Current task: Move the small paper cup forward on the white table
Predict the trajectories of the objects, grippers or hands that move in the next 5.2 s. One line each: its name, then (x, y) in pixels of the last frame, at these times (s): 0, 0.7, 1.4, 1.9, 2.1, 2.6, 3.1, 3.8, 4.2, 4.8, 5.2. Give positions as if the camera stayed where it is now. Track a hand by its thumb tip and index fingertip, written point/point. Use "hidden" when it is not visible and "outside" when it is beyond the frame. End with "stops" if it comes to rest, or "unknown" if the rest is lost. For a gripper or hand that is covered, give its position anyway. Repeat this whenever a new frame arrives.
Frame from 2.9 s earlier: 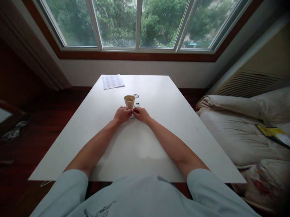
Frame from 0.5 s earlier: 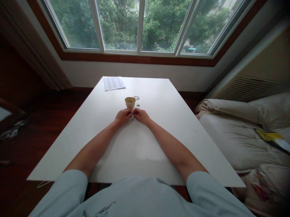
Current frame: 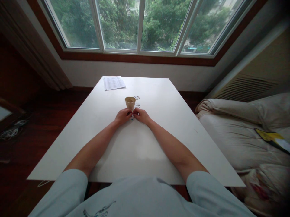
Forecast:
left hand: (131, 114)/(132, 114) (132, 114)/(132, 114) (132, 114)/(133, 114) (132, 114)/(133, 115) (132, 114)/(133, 115) (133, 116)/(132, 117) (133, 118)/(132, 116) (132, 116)/(133, 114) (131, 114)/(131, 114) (127, 111)/(126, 104) (127, 112)/(129, 106)
right hand: (134, 115)/(133, 114) (134, 115)/(133, 115) (134, 114)/(133, 115) (134, 114)/(134, 114) (134, 114)/(134, 114) (136, 113)/(136, 113) (137, 111)/(136, 111) (139, 106)/(136, 106) (134, 101)/(131, 101) (134, 101)/(130, 102) (135, 102)/(134, 98)

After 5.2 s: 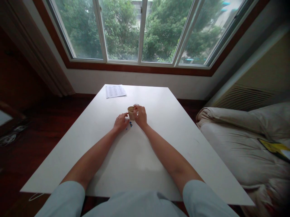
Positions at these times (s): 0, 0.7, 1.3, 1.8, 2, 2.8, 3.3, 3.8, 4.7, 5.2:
right hand: (135, 110)/(134, 106) (143, 116)/(140, 116) (130, 127)/(129, 124) (132, 125)/(130, 124) (132, 125)/(129, 123) (132, 125)/(131, 125) (130, 126)/(129, 125) stops

